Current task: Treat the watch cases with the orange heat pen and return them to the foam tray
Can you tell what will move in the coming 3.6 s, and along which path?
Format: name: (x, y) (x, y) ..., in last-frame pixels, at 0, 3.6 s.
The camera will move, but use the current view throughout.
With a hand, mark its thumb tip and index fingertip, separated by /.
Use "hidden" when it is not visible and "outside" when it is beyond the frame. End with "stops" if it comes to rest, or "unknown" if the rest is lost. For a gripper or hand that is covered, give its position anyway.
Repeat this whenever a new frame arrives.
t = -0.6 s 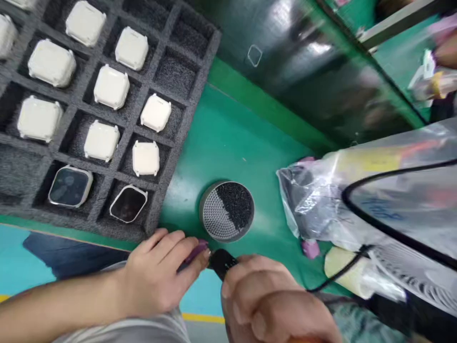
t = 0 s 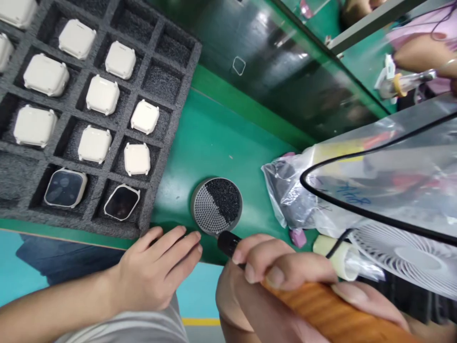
orange heat pen: (321, 307) (379, 331)
left hand: (188, 264)/(201, 248) (148, 271)/(171, 255)

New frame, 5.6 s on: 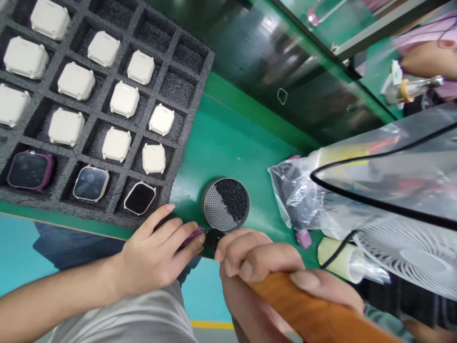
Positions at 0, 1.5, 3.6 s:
orange heat pen: (307, 310) (359, 304) (315, 320)
left hand: (195, 244)/(203, 237) (196, 254)/(203, 241) (201, 261)/(201, 241)
right hand: (342, 325)/(300, 285) outside/(346, 269) outside/(389, 324)

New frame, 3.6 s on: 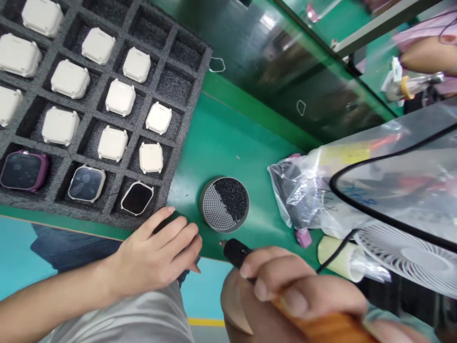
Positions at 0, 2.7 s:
orange heat pen: (314, 319) (355, 302)
left hand: (200, 260)/(199, 240) (192, 255)/(203, 239)
right hand: outside/(389, 322) outside/(273, 250)

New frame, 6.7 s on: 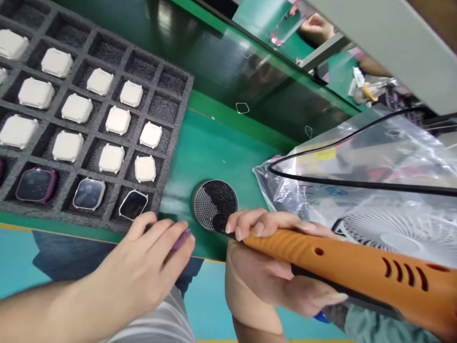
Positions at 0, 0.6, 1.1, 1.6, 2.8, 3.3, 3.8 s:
orange heat pen: (339, 266) (302, 278) (273, 266) (248, 258) (281, 271) (293, 271) (306, 272)
purple watch case: (179, 240) (185, 228) (186, 227) stops
left hand: (171, 250)/(186, 234) (185, 236)/(193, 233) (185, 238)/(191, 232) (185, 236)/(191, 231) (189, 248)/(194, 233) (190, 247)/(195, 233) (191, 253)/(194, 233)
right hand: (342, 290)/(307, 229) (304, 305)/(310, 259) (301, 275)/(289, 249) (278, 276)/(245, 242) (311, 278)/(288, 252) unknown

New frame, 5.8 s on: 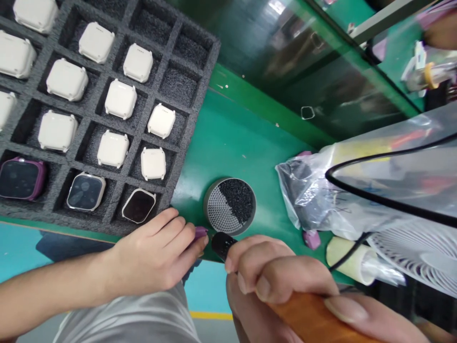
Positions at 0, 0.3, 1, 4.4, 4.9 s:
orange heat pen: hidden (304, 318) (376, 317) hidden hidden
purple watch case: (199, 232) (198, 234) (198, 239) outside outside
left hand: (194, 247)/(205, 236) (194, 245)/(204, 234) (199, 255)/(204, 237) outside outside

